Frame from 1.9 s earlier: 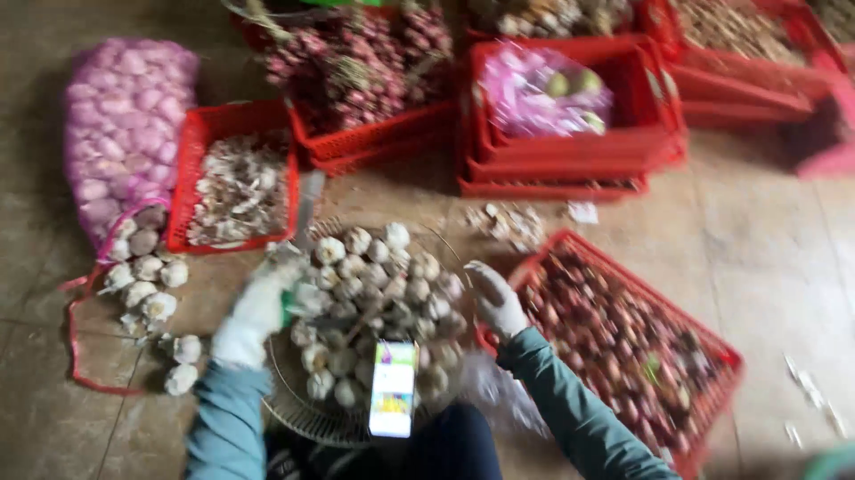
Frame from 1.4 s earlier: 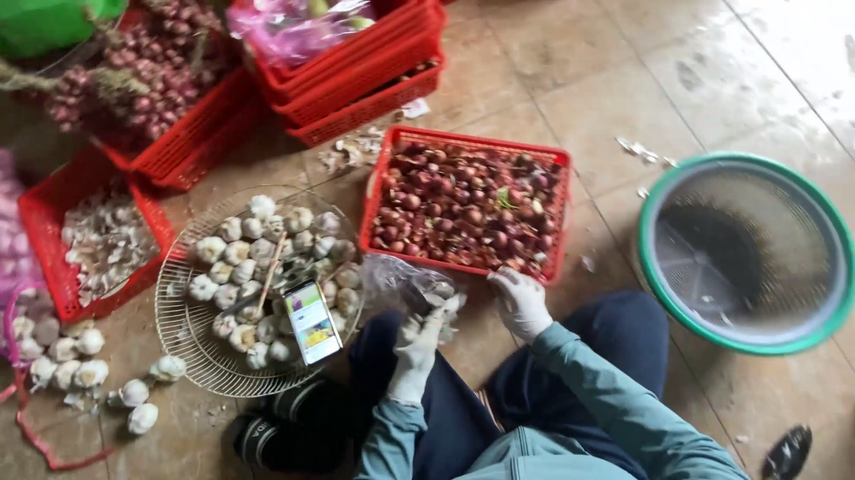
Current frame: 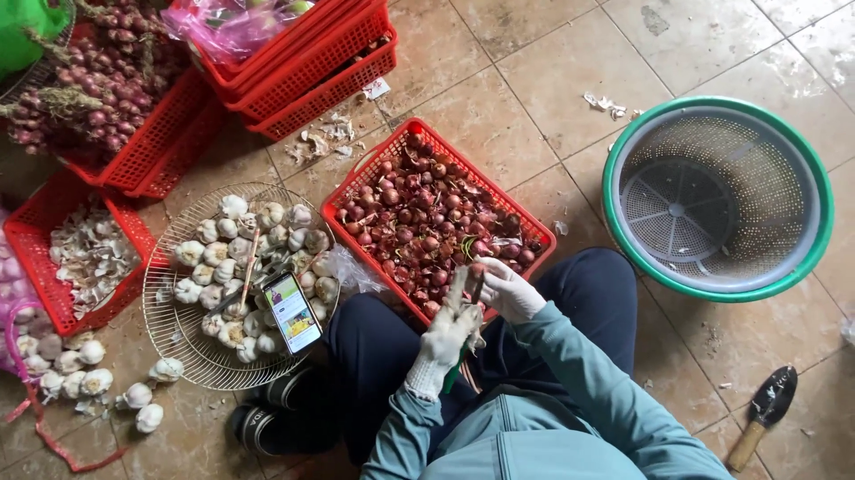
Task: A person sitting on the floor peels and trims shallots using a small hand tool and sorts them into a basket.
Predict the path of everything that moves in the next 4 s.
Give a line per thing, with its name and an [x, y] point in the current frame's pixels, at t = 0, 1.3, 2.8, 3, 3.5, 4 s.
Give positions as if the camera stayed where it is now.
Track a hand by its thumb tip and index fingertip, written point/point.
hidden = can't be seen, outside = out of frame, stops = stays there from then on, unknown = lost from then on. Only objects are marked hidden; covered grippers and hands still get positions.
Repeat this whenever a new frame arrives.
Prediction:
green-handled knife: [462, 320] [474, 322] [479, 308] [477, 310] [464, 323] [466, 329]
purple shallot: [477, 271] [490, 276] stops
left hand: [480, 303]/[463, 275] [485, 305]/[473, 263] [501, 299]/[495, 284] [502, 299]/[498, 277] [474, 295]/[467, 264] [480, 303]/[481, 273]
right hand: [481, 277]/[478, 258] [496, 279]/[494, 267] stops

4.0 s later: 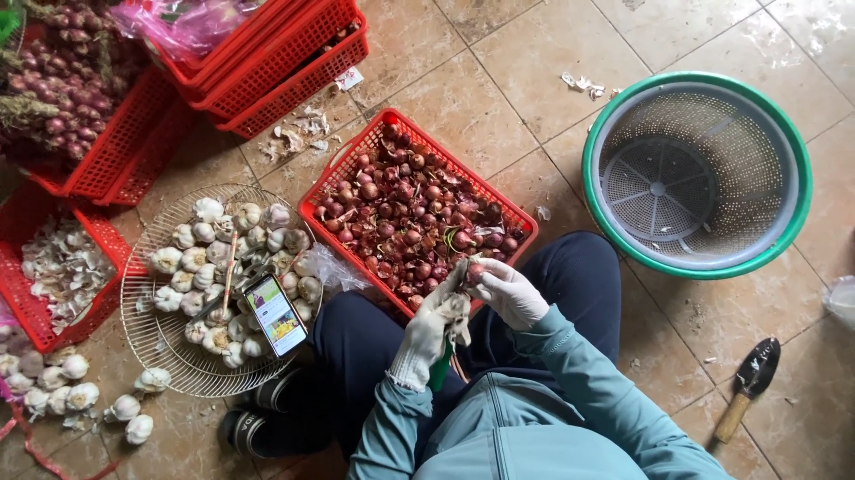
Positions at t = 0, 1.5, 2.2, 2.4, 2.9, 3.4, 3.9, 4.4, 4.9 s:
green-handled knife: [449, 323] [459, 310] [439, 324] [455, 305] [455, 306] [450, 326] [454, 305] [460, 313] [444, 313]
left hand: [462, 295]/[462, 265] [476, 304]/[468, 265] [453, 293]/[442, 257] [469, 298]/[464, 269] [478, 290]/[470, 266] [466, 297]/[455, 254] [470, 284]/[463, 266] [469, 295]/[466, 257] [447, 282]/[442, 273]

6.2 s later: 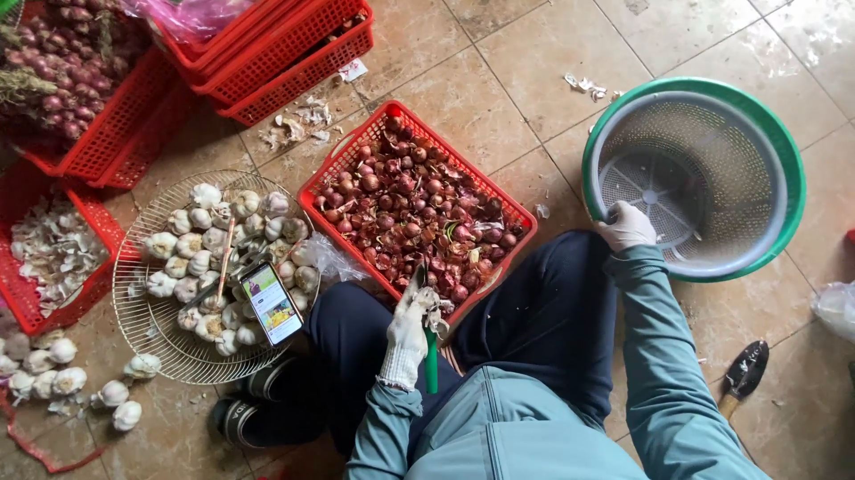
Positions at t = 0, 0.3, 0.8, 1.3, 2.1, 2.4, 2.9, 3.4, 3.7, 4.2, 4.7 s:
green-handled knife: [427, 324] [430, 331] [428, 334] [422, 337] [462, 313] [461, 309] [454, 320] [442, 332] [463, 307] [449, 329] [432, 322]
grey perforated colander: [688, 184] [695, 181] [642, 155] [583, 138] stops
green plastic basin: [695, 179] [693, 186] [646, 150] [588, 134] stops
pale pink shallot: hidden hidden hidden hidden [477, 269] [480, 271] [474, 279] [476, 279] [478, 273] [457, 287] [478, 280]
left hand: [423, 286]/[426, 281] [423, 284]/[431, 281] [423, 291]/[432, 284] [423, 306]/[410, 279] [475, 311]/[465, 271] [477, 301]/[467, 269] [465, 301]/[464, 279] [450, 291]/[438, 254] [479, 300]/[464, 267] [443, 281]/[443, 275] [432, 276]/[417, 256]
right hand: [593, 225]/[606, 215] [594, 227]/[610, 223] [566, 219]/[575, 207] [475, 284]/[472, 277] [476, 280]/[476, 258] [471, 282]/[477, 262] [478, 283]/[461, 266] [479, 284]/[469, 264] [473, 284]/[475, 264] [477, 288]/[464, 274] [475, 294]/[469, 265]

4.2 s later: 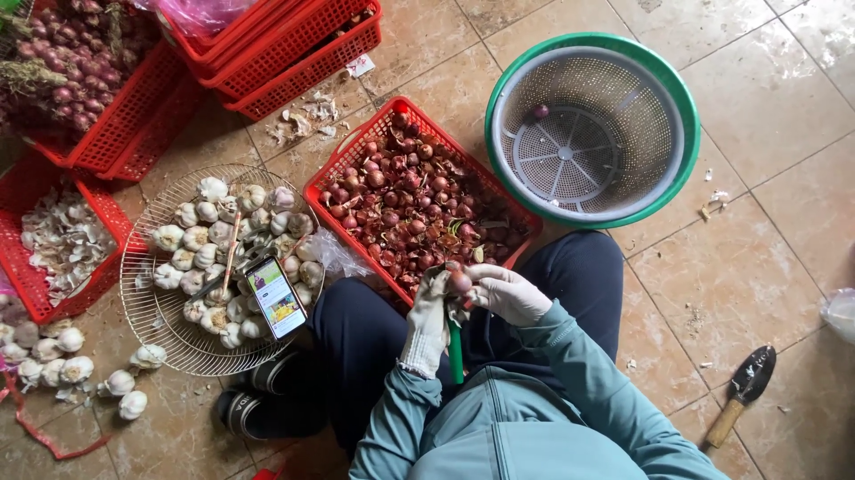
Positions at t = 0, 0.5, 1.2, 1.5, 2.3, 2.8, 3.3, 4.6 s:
green-handled knife: [452, 323] [434, 316] [446, 327] [453, 329] [464, 323] [460, 325] [470, 307] [444, 322]
pale pink shallot: [460, 281] [481, 274] [485, 269] [484, 269] [488, 269] [485, 269] [488, 270] hidden
left hand: [447, 276]/[447, 269] [436, 271]/[421, 251] [461, 302]/[446, 252] [468, 305]/[462, 258] [465, 282]/[448, 258] [477, 297]/[464, 254] [485, 294]/[479, 264] [445, 290]/[429, 260]
right hand: [479, 282]/[467, 268] [478, 288]/[472, 260] [485, 278]/[477, 254] [488, 277]/[482, 254] [485, 272]/[481, 255] [492, 265]/[483, 248] [487, 266]/[482, 252] [472, 261]/[473, 245]

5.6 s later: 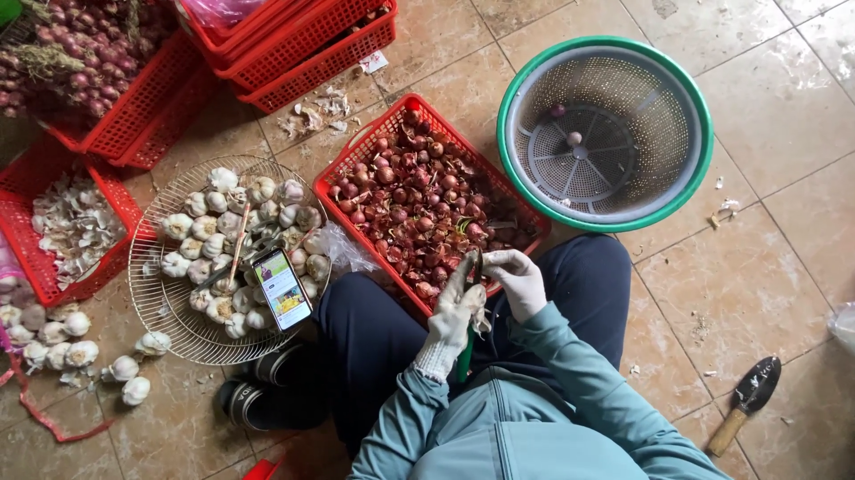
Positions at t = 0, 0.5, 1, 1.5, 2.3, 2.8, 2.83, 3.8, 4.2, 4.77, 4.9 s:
green-handled knife: [470, 313] [462, 315] [443, 309] [445, 312] [445, 318] [446, 317] [448, 317] [459, 321] [462, 325] [474, 301] [471, 299]
pale garlic clove: [484, 265] [482, 266] [489, 271] [488, 272] [629, 179] stops
small magenta shallot: hidden hidden hidden hidden hidden [470, 243] [471, 245] [478, 271] [476, 272] [492, 272] [489, 271]
left hand: [482, 286]/[470, 252] [469, 281]/[470, 281] [475, 297]/[465, 251] [457, 277]/[447, 251] [452, 290]/[446, 255] [452, 290]/[442, 252] [453, 288]/[441, 253] [465, 284]/[466, 270] [474, 291]/[477, 275] [489, 297]/[478, 255] [485, 288]/[476, 256]
right hand: [482, 266]/[489, 258] [493, 261]/[487, 251] [491, 274]/[482, 252] [496, 269]/[479, 255] [513, 235]/[514, 210] [468, 257]/[469, 239] [470, 255]/[471, 238] [483, 270]/[477, 258] [481, 273]/[473, 260] [492, 268]/[487, 258] [494, 268]/[488, 258]

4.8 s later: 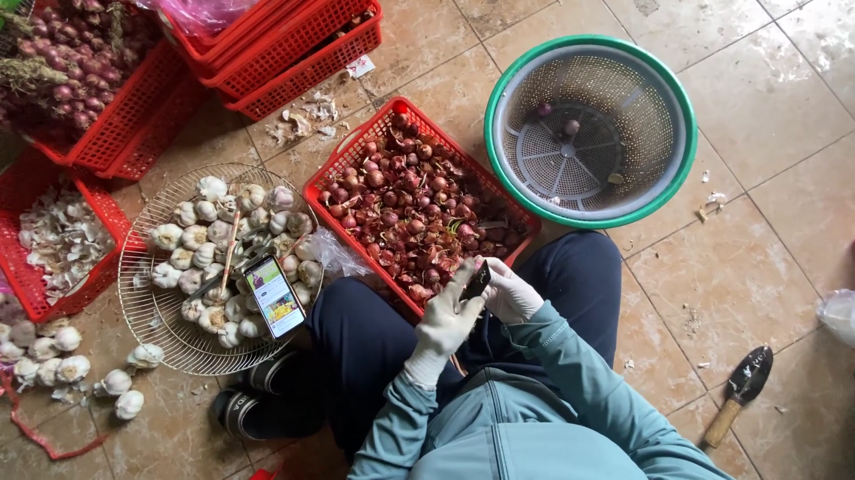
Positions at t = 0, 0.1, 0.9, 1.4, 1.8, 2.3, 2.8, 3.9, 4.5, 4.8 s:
green-handled knife: [466, 303] [463, 301] [454, 318] [453, 322] [453, 326] [440, 319] [438, 318] [449, 317] [444, 317] [437, 317]
small magenta shallot: [484, 273] [481, 273] [468, 270] [479, 265] [476, 267] [529, 200] hidden [545, 195] stops
sprouted red shallot: hidden hidden hidden hidden hidden hidden [458, 230] [471, 266] [465, 272] [470, 266]
left hand: [480, 298]/[468, 257] [477, 290]/[467, 258] [460, 278]/[452, 259] [468, 293]/[456, 259] [467, 291]/[457, 257] [442, 282]/[433, 256] [442, 285]/[427, 257] [459, 280]/[455, 261] [456, 282]/[453, 260] [457, 285]/[441, 248]
right hand: [484, 269]/[478, 260] [485, 270]/[480, 260] [472, 278]/[468, 261] [484, 269]/[474, 250] [487, 268]/[477, 253] [514, 234]/[506, 215] [463, 242]/[457, 220] [468, 273]/[469, 257] [468, 267]/[454, 251] [477, 264]/[465, 250]

